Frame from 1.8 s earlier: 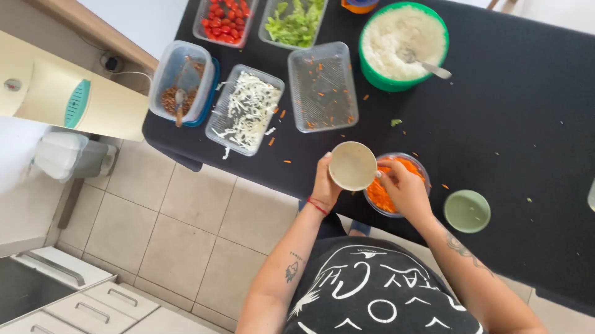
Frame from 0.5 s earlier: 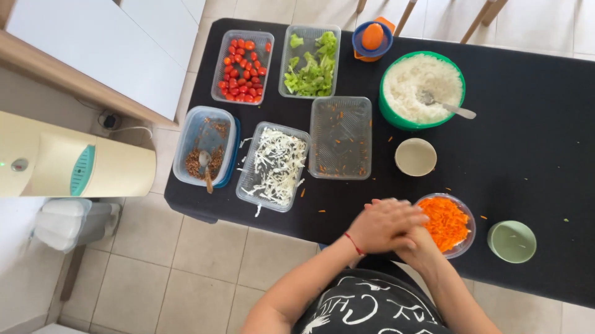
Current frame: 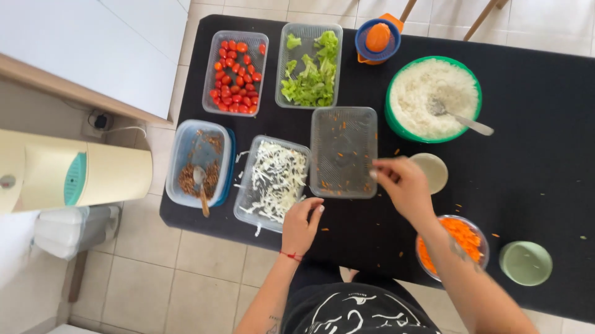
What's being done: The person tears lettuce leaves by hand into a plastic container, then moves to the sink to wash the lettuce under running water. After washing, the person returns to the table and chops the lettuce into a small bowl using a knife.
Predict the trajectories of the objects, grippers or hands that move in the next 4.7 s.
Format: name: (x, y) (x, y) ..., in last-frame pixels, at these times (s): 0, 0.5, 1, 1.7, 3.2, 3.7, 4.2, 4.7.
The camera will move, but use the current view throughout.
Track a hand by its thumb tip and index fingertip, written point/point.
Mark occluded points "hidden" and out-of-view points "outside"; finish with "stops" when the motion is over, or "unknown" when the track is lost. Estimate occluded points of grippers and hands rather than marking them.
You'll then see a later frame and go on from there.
bunch of torn lettuce leaves: (312, 76) (312, 76) (308, 77) (310, 73) (317, 85) (316, 81) (304, 91) (366, 85)
loose dark green lettuce piece: hidden hidden hidden hidden hidden (285, 74) (265, 70) (285, 113)
left hand: (323, 208)/(323, 202) (277, 92)/(274, 86) (281, 59)/(281, 57) (273, 33)/(275, 31) (286, 55)/(292, 53) (291, 68)/(290, 59) (270, 65)/(271, 53) (297, 58)/(300, 56)
right hand: (372, 177)/(373, 163) (305, 88)/(302, 78) (301, 54)/(298, 40) (311, 52)/(313, 48) (305, 72)/(312, 62) (301, 58)/(306, 54) (307, 85)/(304, 77) (352, 45)/(347, 48)

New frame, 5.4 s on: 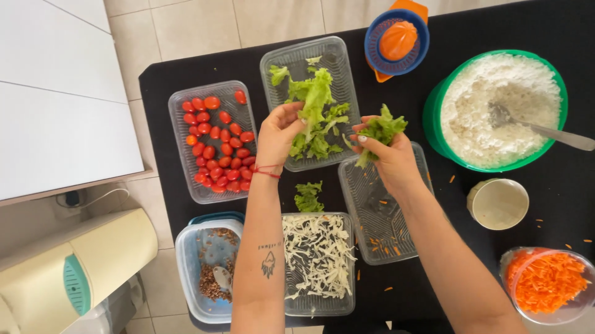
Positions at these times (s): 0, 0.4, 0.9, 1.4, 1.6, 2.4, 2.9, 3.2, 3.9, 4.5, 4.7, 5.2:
bunch of torn lettuce leaves: (379, 132) (326, 120) (415, 134) (415, 134) (412, 135) (326, 118) (347, 100) (357, 99) (331, 112) (299, 126) (300, 125) (296, 131)
left hand: (304, 121)/(302, 103) (322, 145)/(318, 131) (333, 108)/(301, 90) (334, 138)/(326, 109) (316, 132)/(324, 112) (297, 114)/(315, 92) (306, 148)/(300, 123) (318, 146)/(318, 135) (309, 126)/(301, 114) (299, 108)/(289, 103) (291, 108)/(292, 107) (290, 111)/(276, 109)
right hand: (359, 140)/(364, 120) (321, 141)/(327, 124) (395, 147)/(404, 132) (398, 150)/(405, 133) (395, 149)/(403, 131) (313, 135)/(315, 116) (340, 113)/(342, 91) (348, 112)/(350, 91) (335, 121)/(333, 104) (308, 156)/(316, 113) (311, 150)/(326, 120) (314, 154)/(322, 129)

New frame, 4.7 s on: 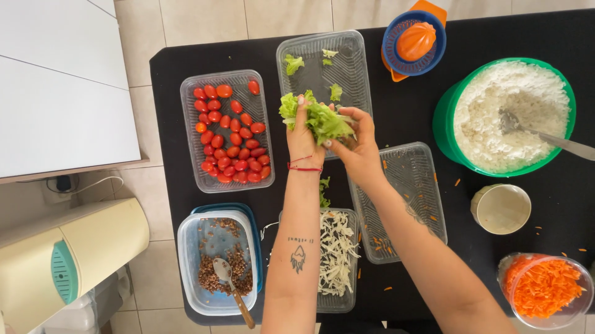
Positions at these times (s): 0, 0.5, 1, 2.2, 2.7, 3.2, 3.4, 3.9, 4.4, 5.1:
bunch of torn lettuce leaves: (314, 117) (310, 122) (310, 124) (269, 130) (269, 136) (266, 142) (274, 143) (298, 160) (425, 285) outside
left hand: (306, 99)/(305, 99) (306, 101)/(290, 99) (306, 105)/(290, 103) (264, 111)/(253, 108) (267, 119)/(259, 115) (263, 127)/(260, 124) (273, 127)/(265, 123) (280, 140)/(291, 139) (438, 272)/(412, 244) outside
right hand: (325, 141)/(342, 112) (330, 144)/(340, 120) (346, 134)/(345, 129) (349, 114)/(348, 114) (299, 98)/(303, 99) (332, 55)/(328, 55) (336, 99)/(332, 89) (333, 171)/(331, 160) (453, 317)/(462, 315) outside

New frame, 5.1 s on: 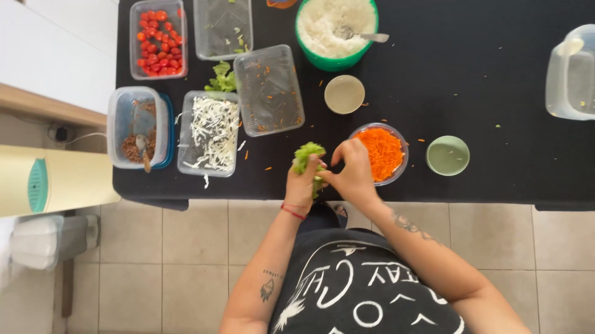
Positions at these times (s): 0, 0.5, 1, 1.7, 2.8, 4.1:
bunch of torn lettuce leaves: (310, 163) (318, 163) (303, 240) outside outside hidden
left hand: (317, 155)/(321, 155) (302, 133)/(330, 134) (275, 218)/(287, 215) outside outside outside
right hand: (322, 173)/(335, 163) (325, 163)/(318, 144) (313, 246)/(288, 237) outside outside outside

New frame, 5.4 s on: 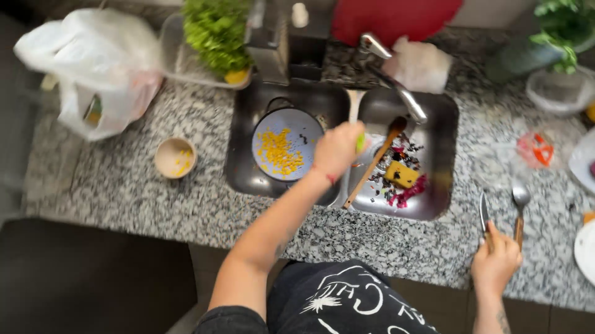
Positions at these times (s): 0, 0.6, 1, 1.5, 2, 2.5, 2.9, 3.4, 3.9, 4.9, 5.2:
bunch of torn lettuce leaves: (359, 143) (175, 118) (123, 101) (103, 73) (167, 160) (219, 228) (253, 271) (277, 253) (288, 258) (308, 248) (316, 246)
knife with cream handle: (486, 225) hidden hidden hidden (489, 251) (489, 251) hidden hidden hidden hidden (491, 230)
head of green lettuce: (218, 33) (218, 33) (229, 30) (205, 15) (300, 168) (327, 237) (324, 239) (325, 250) (322, 246) (326, 246) (329, 250)
left hand: (371, 141)/(359, 138) (190, 116)/(186, 111) (139, 100)/(134, 104) (116, 69)/(120, 56) (185, 171)/(193, 138) (272, 246)/(282, 251) (267, 273)/(280, 271) (288, 264)/(294, 258) (292, 262)/(298, 259) (311, 268)/(323, 250) (317, 276)/(335, 247)
right hand: (484, 243)/(490, 223) (258, 151)/(258, 132) (183, 42)/outside outside (284, 183)/(301, 181) (329, 304)/(347, 301) (298, 262)/(309, 257) (318, 279)/(335, 270) (315, 272)/(327, 260) (353, 266)/(363, 264) (479, 264)/(505, 257)

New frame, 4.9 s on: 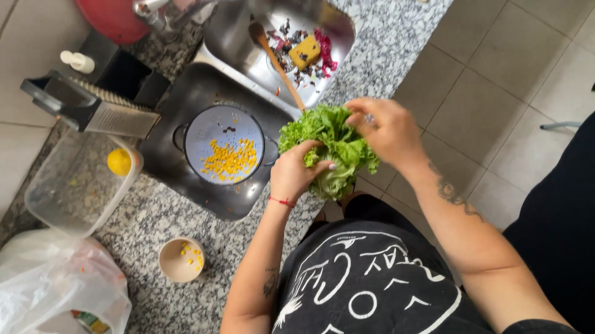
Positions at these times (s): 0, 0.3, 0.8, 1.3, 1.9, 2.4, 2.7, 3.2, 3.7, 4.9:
bunch of torn lettuce leaves: (313, 158) (315, 149) (320, 151) (334, 164) (338, 162) (335, 156) (335, 154) (335, 155) (336, 158) (314, 179)
knife with cream handle: hidden outside (414, 62) (382, 191) (384, 193) (366, 182) (363, 176) (360, 167) (395, 79) (389, 99)
head of green lettuce: (329, 148) (337, 134) (339, 139) (345, 152) (347, 152) (346, 146) (345, 146) (345, 145) (346, 148) (341, 149)
left hand: (332, 162)/(323, 144) (342, 159)/(326, 133) (348, 163)/(331, 137) (359, 180)/(340, 148) (364, 180)/(344, 147) (362, 175)/(337, 133) (361, 175)/(333, 129) (360, 177)/(332, 134) (358, 181)/(334, 137) (337, 184)/(319, 159)
right hand: (345, 118)/(347, 106) (405, 7)/outside (427, 68)/(421, 49) (394, 202)/(388, 194) (391, 201)/(388, 195) (375, 189)/(373, 187) (369, 183)/(368, 182) (366, 175)/(366, 176) (397, 98)/(403, 86) (350, 175)/(349, 153)

